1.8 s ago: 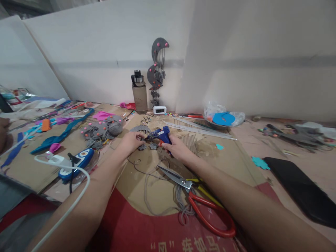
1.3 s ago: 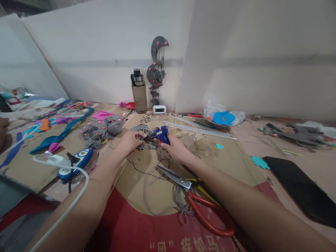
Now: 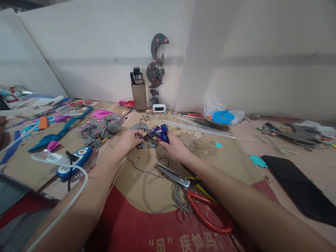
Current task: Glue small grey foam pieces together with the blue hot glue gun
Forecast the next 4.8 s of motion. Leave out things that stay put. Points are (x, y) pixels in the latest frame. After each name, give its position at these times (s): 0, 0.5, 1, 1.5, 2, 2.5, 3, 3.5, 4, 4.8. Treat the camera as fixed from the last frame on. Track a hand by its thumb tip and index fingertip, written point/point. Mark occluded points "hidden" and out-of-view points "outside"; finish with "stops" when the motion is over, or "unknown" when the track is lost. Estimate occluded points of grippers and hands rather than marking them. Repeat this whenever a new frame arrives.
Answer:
left hand: (143, 141)/(143, 137) (142, 142)/(138, 142) (141, 140)/(138, 143) (142, 141)/(141, 143) (143, 143)/(139, 143) (141, 140)/(140, 139) (141, 139)/(142, 136) (142, 140)/(143, 137) (142, 138)/(143, 135) (143, 140)/(141, 144)

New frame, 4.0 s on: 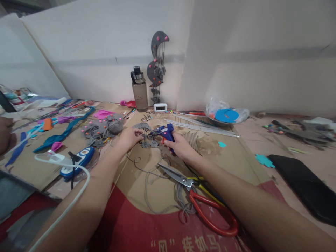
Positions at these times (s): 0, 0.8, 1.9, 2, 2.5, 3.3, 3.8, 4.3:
left hand: (143, 138)/(144, 135) (144, 140)/(143, 143) stops

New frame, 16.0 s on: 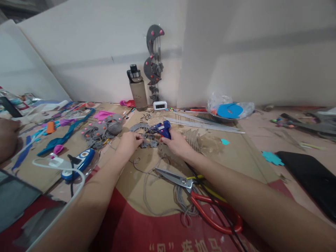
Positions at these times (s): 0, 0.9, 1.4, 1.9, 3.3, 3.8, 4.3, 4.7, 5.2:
blue hot glue gun: (164, 129) (163, 129) (164, 129) (173, 124) (248, 180) stops
red and yellow scissors: (193, 186) (193, 186) (193, 186) (193, 186) (193, 186) (196, 189) (193, 177) (200, 168) (198, 165)
small grey foam pieces: (148, 142) (148, 142) (148, 142) (145, 142) (149, 157) stops
left hand: (144, 140)/(143, 141) (144, 140)/(143, 141) (144, 139)/(143, 141) (141, 133)/(140, 134) (139, 128)/(139, 130) (167, 122)/(165, 125) (163, 127)/(161, 130) (166, 171)/(157, 168) (167, 162)/(163, 164)
right hand: (162, 138)/(162, 134) (161, 138)/(162, 134) (163, 137)/(162, 132) (170, 128)/(170, 124) unknown

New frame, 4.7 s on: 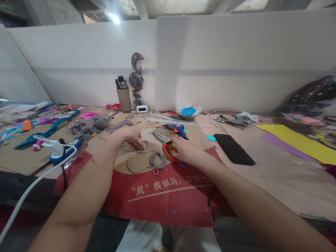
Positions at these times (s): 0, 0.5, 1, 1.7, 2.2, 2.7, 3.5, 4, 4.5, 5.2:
red and yellow scissors: (168, 145) (166, 142) (165, 141) (198, 131) (204, 138) stops
small blue foam piece: (182, 165) (182, 165) (182, 165) (182, 165) (182, 165) (182, 165) (171, 135) (168, 131) (146, 116) (157, 131)
left hand: (144, 148)/(138, 146) (146, 142)/(142, 144) (145, 148)/(142, 149) (143, 146)/(143, 148) (161, 133)/(158, 133) (164, 137)/(161, 137) (163, 120)/(162, 126) (167, 129)/(165, 131) (147, 116)/(146, 116) (157, 130)/(159, 127)
right hand: (174, 150)/(172, 143) (172, 146)/(170, 141) (171, 145)/(171, 142) (200, 134)/(203, 134) (174, 130)/(174, 117) (180, 150)/(179, 148) (170, 136)/(174, 135) (170, 131)/(171, 132) (154, 141)/(154, 141) (164, 133)/(164, 132)

